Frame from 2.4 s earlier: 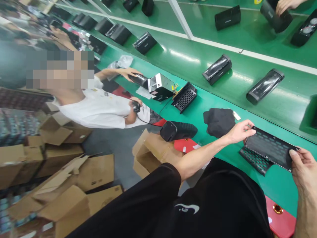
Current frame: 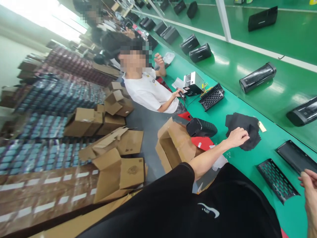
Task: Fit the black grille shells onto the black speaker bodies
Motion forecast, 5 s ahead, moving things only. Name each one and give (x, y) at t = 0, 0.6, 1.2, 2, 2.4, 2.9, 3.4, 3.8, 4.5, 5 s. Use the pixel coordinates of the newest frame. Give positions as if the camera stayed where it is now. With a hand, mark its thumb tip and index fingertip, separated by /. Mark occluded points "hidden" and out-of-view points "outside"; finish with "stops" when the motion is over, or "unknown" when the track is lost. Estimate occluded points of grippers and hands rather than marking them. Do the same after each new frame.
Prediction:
black curved grille shell: (277, 180) (277, 180) (277, 180) (277, 180) (278, 179) (285, 186) (291, 192) (292, 192) (292, 189) (294, 186)
black mesh cloth piece: hidden (269, 169) (298, 183) (280, 180) (278, 177) (284, 185) (290, 191) (291, 190) (291, 187) (292, 185)
left hand: (251, 138)/(247, 139) (268, 159)/(261, 157) (251, 130)/(251, 130) (268, 169)/(265, 169) (268, 162)/(269, 155) (274, 167)/(270, 160) (280, 168)/(274, 161) (279, 169)/(274, 161) (276, 167)/(275, 158) (275, 168)/(276, 156)
right hand: (296, 170)/(299, 170) (285, 168)/(286, 170) (301, 184)/(308, 187) (288, 189)/(286, 192) (290, 188)/(297, 194) (304, 198)/(308, 203) (315, 208)/outside (316, 207)/outside (315, 205)/outside (315, 204)/outside

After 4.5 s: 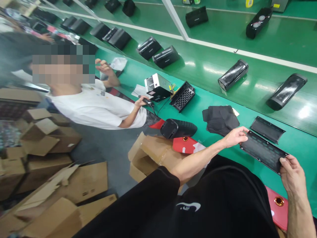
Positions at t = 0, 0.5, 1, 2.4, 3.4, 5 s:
black curved grille shell: (264, 152) (265, 147) (265, 145) (263, 121) (266, 109) (240, 112)
black mesh cloth piece: (264, 152) (264, 150) (265, 150) (264, 143) (264, 136) hidden
left hand: (250, 140)/(248, 135) (249, 142)/(249, 132) (249, 141)/(250, 132) (248, 133)/(250, 125) (245, 119)/(250, 122) (253, 106)/(270, 109)
right hand: (280, 158)/(286, 158) (280, 157)/(285, 156) (281, 156)/(286, 156) (282, 148)/(288, 147) (284, 138)/(281, 138) unknown

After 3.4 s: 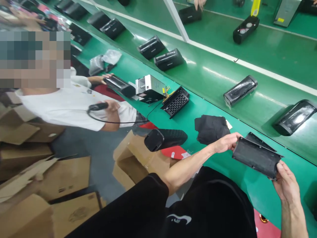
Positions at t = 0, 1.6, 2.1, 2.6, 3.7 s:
black curved grille shell: (257, 158) (254, 135) (257, 152) hidden hidden
black speaker body: (295, 118) hidden (269, 162) (264, 164) (281, 182)
left hand: (238, 139)/(243, 140) (248, 127)/(265, 132) (258, 149)/(273, 144) (263, 151)/(268, 134) unknown

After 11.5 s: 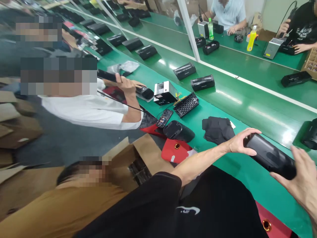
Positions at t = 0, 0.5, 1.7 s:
black speaker body: (271, 156) (269, 161) (257, 167)
left hand: (258, 158)/(262, 135) (250, 153)/(253, 135) (247, 151)/(245, 145)
right hand: (269, 172)/(288, 148) (275, 180)/(293, 163) (269, 174)/(271, 169)

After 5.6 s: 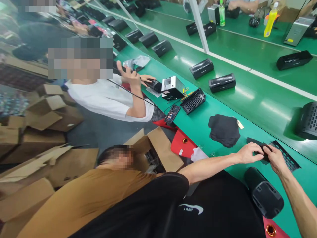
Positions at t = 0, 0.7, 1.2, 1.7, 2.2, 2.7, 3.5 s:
black curved grille shell: (286, 156) (282, 158) (281, 160) (275, 172) (275, 177) stops
black mesh cloth piece: (259, 149) (279, 160) (279, 160) (273, 170) (273, 174) stops
left hand: (262, 156)/(261, 157) (275, 149)/(275, 146) (274, 146)/(271, 144) (263, 151)/(260, 145) (262, 155)/(260, 148) (261, 158)/(260, 147) (258, 161)/(260, 148)
right hand: (260, 145)/(260, 146) (289, 162)/(294, 168) (295, 163)/(299, 167) (294, 182)/(297, 182) (293, 187)/(298, 187) (292, 185)/(296, 186) (293, 183)/(296, 186)

